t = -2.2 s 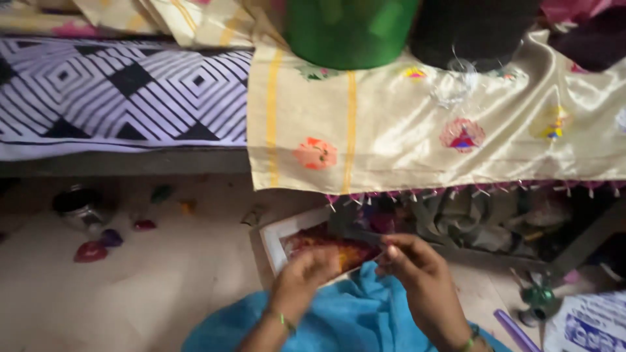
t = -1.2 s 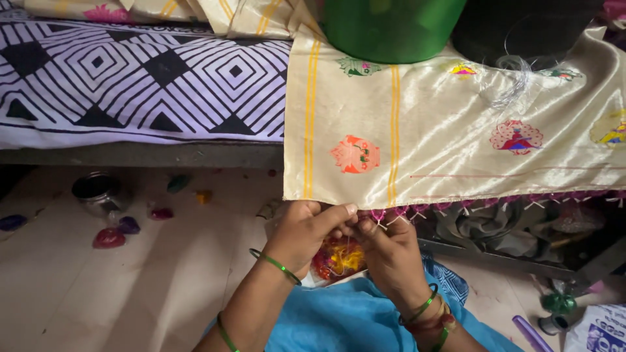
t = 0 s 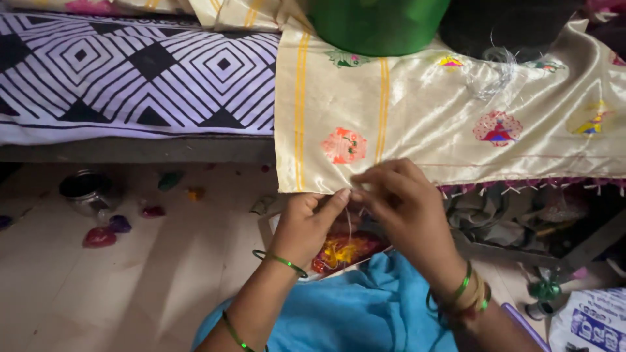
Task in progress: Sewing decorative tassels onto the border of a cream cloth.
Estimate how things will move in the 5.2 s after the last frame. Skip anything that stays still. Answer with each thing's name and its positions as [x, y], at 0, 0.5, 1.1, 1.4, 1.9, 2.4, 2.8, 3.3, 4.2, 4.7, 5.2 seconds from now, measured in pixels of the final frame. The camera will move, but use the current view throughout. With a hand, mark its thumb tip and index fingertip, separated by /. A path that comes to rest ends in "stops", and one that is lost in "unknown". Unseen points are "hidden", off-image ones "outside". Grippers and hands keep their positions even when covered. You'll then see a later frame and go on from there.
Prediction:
needle with cream thread: [348, 213] [350, 220] [340, 240] [340, 226] [347, 212] [353, 214] [348, 217] [346, 221] [335, 246] [337, 235] [339, 233]
magenta tassel beads: hidden hidden hidden hidden [330, 211] [330, 211] [334, 212] [337, 214] [339, 201] [335, 186] [335, 186]
left hand: [345, 192]/[355, 194] [331, 198]/[339, 207] [335, 206]/[341, 207] [330, 208]/[334, 207] [327, 217]/[323, 217] [327, 219]/[323, 219] [329, 220]/[326, 221] [333, 222]/[333, 221] [335, 208]/[334, 211] unknown
right hand: [358, 196]/[359, 180] [368, 236]/[366, 234] [339, 309]/[339, 305] [352, 298]/[335, 274] [376, 216]/[356, 199] [377, 213]/[359, 200] [365, 217]/[346, 205] [363, 220]/[350, 205] [333, 306]/[332, 308] [358, 292]/[352, 292] [369, 283]/[363, 280]

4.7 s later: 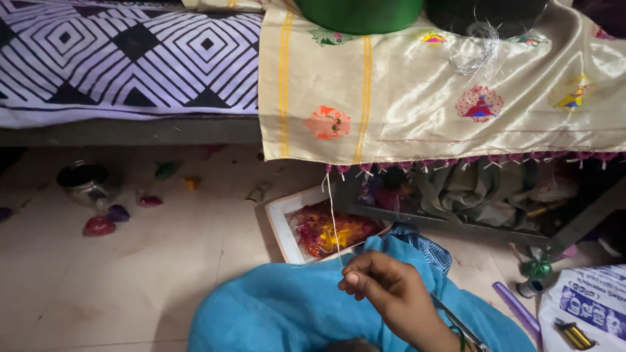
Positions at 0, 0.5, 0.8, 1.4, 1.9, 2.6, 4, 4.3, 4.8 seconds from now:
needle with cream thread: [334, 220] [335, 218] [346, 213] [350, 228] [353, 228] [356, 230] [353, 229] stops
magenta tassel beads: hidden hidden [318, 213] [337, 219] [342, 221] [342, 222] [353, 233] stops
right hand: [353, 276]/[348, 277] [364, 267]/[359, 265] [383, 242]/[375, 228] [367, 246]/[363, 236] [366, 245]/[364, 237] [366, 246]/[364, 239] stops

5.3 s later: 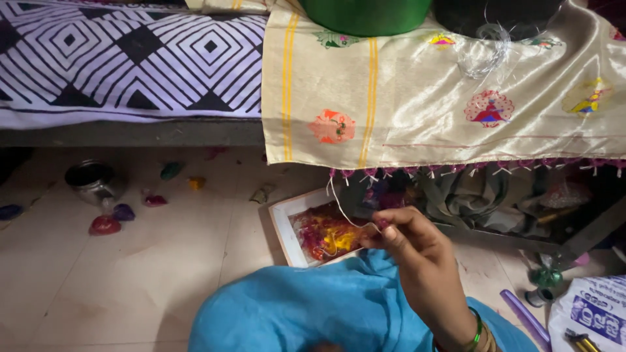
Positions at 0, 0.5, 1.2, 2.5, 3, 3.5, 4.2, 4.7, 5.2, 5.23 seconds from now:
needle with cream thread: [350, 221] [338, 196] [336, 205] [337, 190] [368, 165] [378, 168] [359, 178] [354, 180] stops
magenta tassel beads: [381, 224] [354, 191] [341, 184] hidden [332, 180] [334, 178] [338, 180] stops
left hand: [349, 347]/[353, 348] [317, 172]/[320, 172] [323, 180]/[329, 185] [327, 177]/[331, 171] [322, 175]/[327, 174] [336, 193]/[335, 186] [338, 187]/[339, 182] stops
right hand: [388, 230]/[378, 219] [358, 199]/[351, 192] [340, 192]/[332, 181] [339, 170]/[338, 163] [452, 118]/[453, 118] [461, 128]/[459, 127] [384, 166]/[370, 154] [368, 171]/[344, 162] [366, 185]/[340, 167] [366, 185]/[340, 167]

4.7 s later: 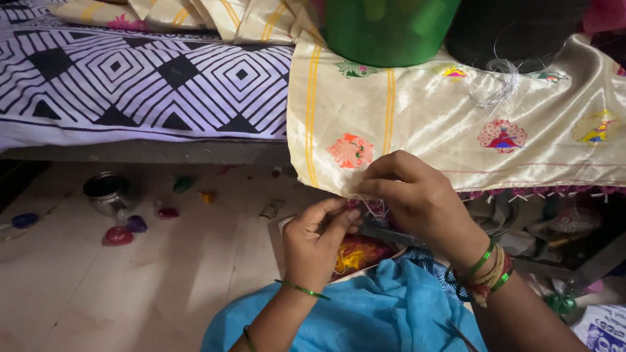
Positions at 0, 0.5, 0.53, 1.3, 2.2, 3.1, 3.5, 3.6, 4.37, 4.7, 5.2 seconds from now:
needle with cream thread: [370, 204] [370, 209] [370, 209] hidden hidden [336, 228] [337, 223] [339, 224] [339, 234] [358, 204] [356, 204]
magenta tassel beads: [351, 204] [352, 207] [352, 207] hidden hidden [339, 201] [341, 199] [342, 199] [349, 200] stops
left hand: [352, 213]/[352, 204] [351, 214]/[352, 203] [350, 214]/[352, 203] [352, 216]/[351, 205] [350, 215]/[351, 201] [335, 209]/[335, 204] [339, 211]/[340, 214] [343, 213]/[343, 219] [344, 212]/[346, 211] [352, 209]/[354, 197] [346, 210]/[343, 206]
right hand: [385, 196]/[361, 186] [383, 211]/[358, 192] [383, 210]/[358, 192] [371, 220]/[356, 198] [376, 217]/[357, 199] [343, 266]/[336, 259] [353, 247]/[352, 247] [360, 220]/[354, 220] [364, 221]/[362, 208] [367, 210]/[367, 202] [362, 219]/[344, 188]

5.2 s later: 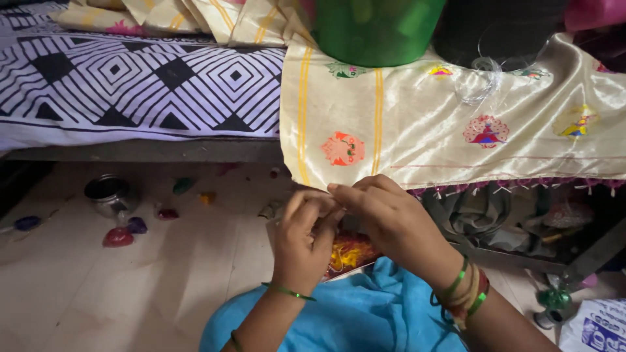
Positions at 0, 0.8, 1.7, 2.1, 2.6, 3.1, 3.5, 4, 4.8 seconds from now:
needle with cream thread: [349, 205] [344, 205] [341, 222] [340, 218] [341, 211] hidden hidden hidden [336, 220]
left hand: [339, 211]/[336, 207] [338, 211]/[333, 211] [338, 217]/[334, 219] [330, 217]/[329, 218] [337, 221]/[339, 215] [339, 226]/[341, 219] [337, 211]/[331, 211] [335, 213]/[329, 213] [333, 215]/[331, 215]
right hand: [354, 219]/[336, 189] [361, 207]/[357, 198] [361, 220]/[356, 219] [361, 223]/[356, 221] [351, 237]/[352, 227] [365, 223]/[359, 212] [346, 217]/[339, 200] [345, 216]/[340, 202] [360, 218]/[357, 215]

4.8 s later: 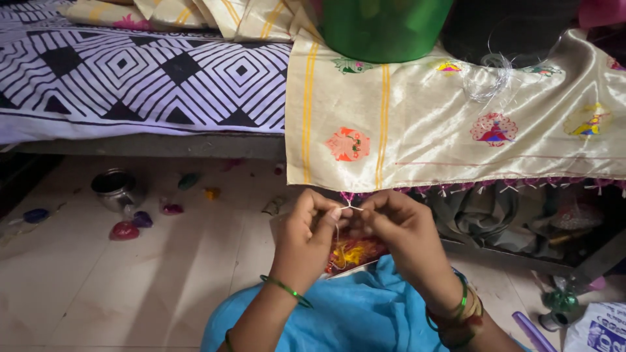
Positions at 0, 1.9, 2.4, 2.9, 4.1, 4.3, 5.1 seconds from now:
needle with cream thread: [342, 215] [332, 223] [334, 228] [332, 235] hidden hidden hidden
black-handled scissors: hidden hidden [397, 271] [483, 347] outside stops
left hand: [340, 211]/[338, 211] [332, 214]/[333, 214] [336, 214]/[335, 216] [324, 213]/[326, 211] outside outside [385, 324]/[411, 340]

